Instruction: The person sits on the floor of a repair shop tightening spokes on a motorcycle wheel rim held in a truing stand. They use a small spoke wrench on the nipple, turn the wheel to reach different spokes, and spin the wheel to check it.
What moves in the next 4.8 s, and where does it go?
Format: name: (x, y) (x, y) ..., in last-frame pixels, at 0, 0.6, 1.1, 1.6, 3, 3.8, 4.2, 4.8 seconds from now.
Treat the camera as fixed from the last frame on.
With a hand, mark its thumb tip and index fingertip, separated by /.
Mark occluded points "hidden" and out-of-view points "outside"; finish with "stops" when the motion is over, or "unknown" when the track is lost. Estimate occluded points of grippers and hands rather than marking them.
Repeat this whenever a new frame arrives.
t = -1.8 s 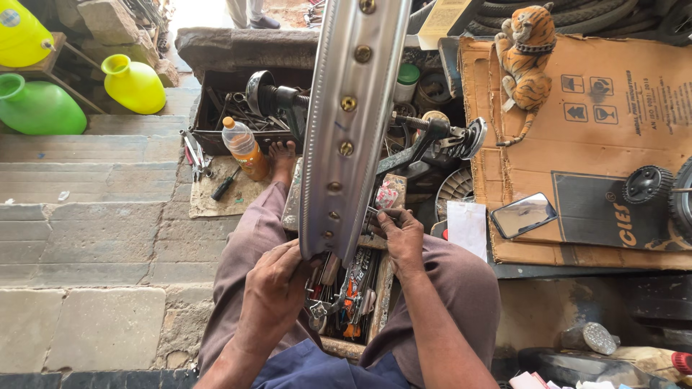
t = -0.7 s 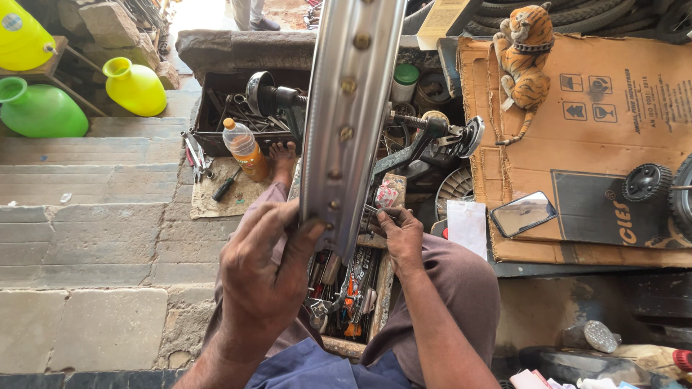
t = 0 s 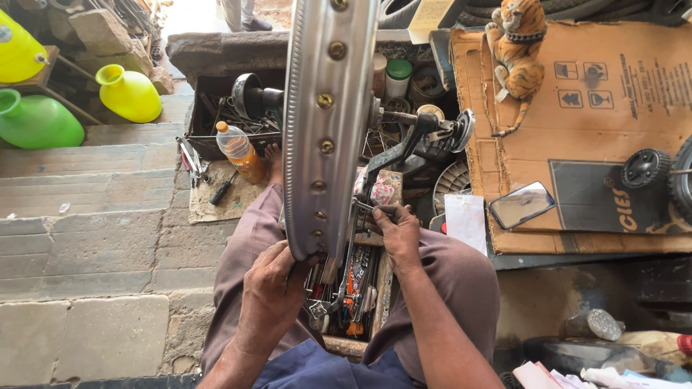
chrome spoked motorcycle wheel: (328, 111) (325, 107) (321, 111) (339, 108) (314, 118) (378, 103) (310, 117) (301, 124)
small metal spoke wrench: (365, 205) (363, 206) (357, 229) hidden (337, 236) (337, 240) stops
left hand: (319, 251)/(322, 244) (316, 215)/(317, 211) (335, 204)/(339, 196) (340, 192)/(353, 184) (327, 214)/(330, 208) (339, 206)/(349, 205) (317, 221)/(329, 209) (327, 222)/(332, 208)
right hand: (386, 206)/(384, 203) (372, 212)/(373, 206) (369, 239)/(368, 230) (368, 202)/(367, 226) (344, 242)/(340, 238) (369, 238)/(361, 241) (347, 246)/(341, 240) (359, 218)/(361, 212)

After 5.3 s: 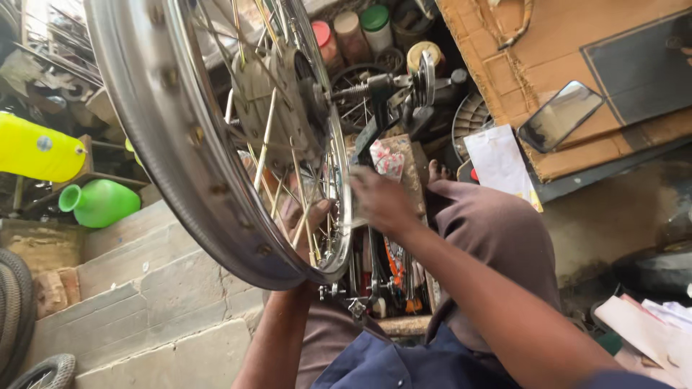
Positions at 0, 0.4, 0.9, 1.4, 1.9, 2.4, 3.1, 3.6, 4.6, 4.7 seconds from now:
small metal spoke wrench: (356, 223) (349, 216) (345, 215) (372, 221) (346, 236) (345, 229) (345, 237) (341, 229) (348, 237) (345, 239)
left hand: (329, 203)/(325, 184) (327, 199)/(328, 193) (329, 203)/(331, 199) (332, 196)/(312, 180) (293, 212)/(305, 200) (316, 188)/(321, 177) (304, 186)/(322, 181) (294, 202)/(300, 188) (313, 208)/(320, 193) (321, 206)/(319, 191)
right hand: (347, 182)/(349, 173) (354, 218)/(349, 215) (353, 192)/(356, 185) (374, 175)/(380, 176) (349, 230)/(347, 231) (353, 235)/(347, 221) (349, 240)/(342, 232) (346, 219)/(348, 219) (359, 236)/(354, 239) (352, 242)/(349, 239)

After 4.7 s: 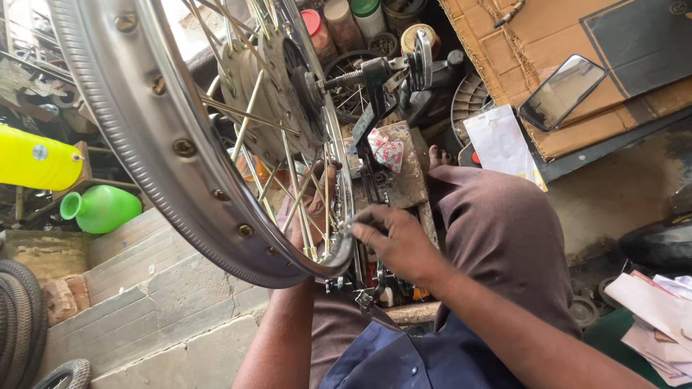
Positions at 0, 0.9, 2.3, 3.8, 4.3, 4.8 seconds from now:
chrome spoked motorcycle wheel: (243, 108) (234, 129) (237, 132) (277, 116) (277, 110) (287, 109)
small metal spoke wrench: (347, 227) (346, 232) (343, 196) hidden (362, 197) (365, 171)
left hand: (320, 195)/(318, 180) (322, 183)/(324, 174) (319, 190)/(334, 187) (312, 183)/(331, 184) (307, 181)/(329, 184) outside/(134, 39)
right hand: (354, 229)/(351, 227) (353, 189)/(360, 200) (350, 181)/(346, 173) (361, 195)/(355, 178) (362, 180)/(368, 181) (369, 174)/(377, 175)

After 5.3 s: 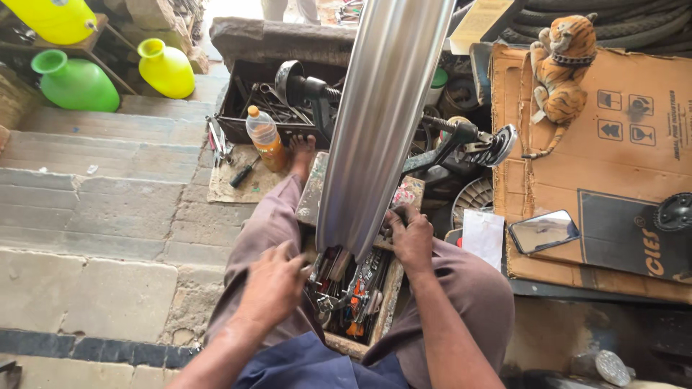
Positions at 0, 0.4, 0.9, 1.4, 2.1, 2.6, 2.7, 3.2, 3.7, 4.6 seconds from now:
left hand: (309, 258)/(314, 240) (306, 259)/(299, 249) (310, 255)/(303, 244) (318, 258)/(315, 233) (330, 259)/(326, 236) (324, 258)/(328, 238) (323, 260)/(328, 239) (322, 260)/(330, 240) (332, 260)/(330, 238) (326, 263)/(330, 242)

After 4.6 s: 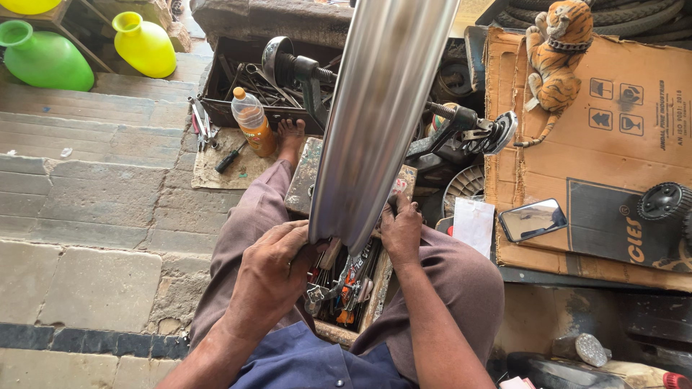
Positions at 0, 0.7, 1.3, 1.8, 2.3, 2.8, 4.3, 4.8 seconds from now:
chrome spoked motorcycle wheel: (374, 108) (375, 109) (364, 107) (332, 103) (293, 77) (296, 77) (303, 70) (306, 77)
left hand: (317, 248)/(321, 226) (338, 228)/(312, 184) (325, 237)/(326, 227) (307, 245)/(309, 241) (309, 193)/(306, 193) (327, 185)/(320, 185) (308, 188)/(311, 180) (318, 190)/(319, 183)
right hand: (382, 202)/(385, 201) (380, 201)/(387, 204) (374, 199)/(383, 207) (372, 202)/(379, 203) (360, 220)/(362, 221) (354, 224)/(354, 223) (346, 221)/(346, 221) (345, 225)/(344, 218)

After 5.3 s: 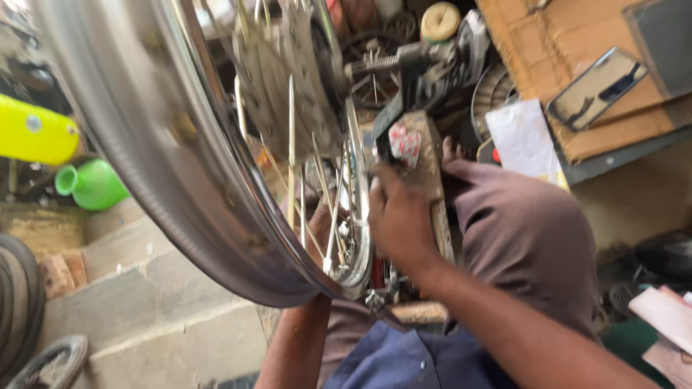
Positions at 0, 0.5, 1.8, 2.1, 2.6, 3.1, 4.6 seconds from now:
chrome spoked motorcycle wheel: (238, 108) (241, 99) (262, 106) (275, 114) (266, 107) (266, 109) (341, 77)
small metal spoke wrench: hidden hidden (406, 187) (388, 170) (364, 190) hidden hidden
left hand: (329, 199)/(331, 198) (315, 204)/(321, 198) (271, 202)/(279, 183) (105, 67)/(179, 134) (148, 81)/(197, 170) (120, 88)/(173, 174) (338, 253)/(326, 236)
right hand: (379, 180)/(373, 165) (427, 177)/(415, 185) (407, 155)/(398, 162) (395, 178)/(391, 170) (370, 200)/(362, 188) (372, 220)/(372, 213) (398, 166)/(398, 157)

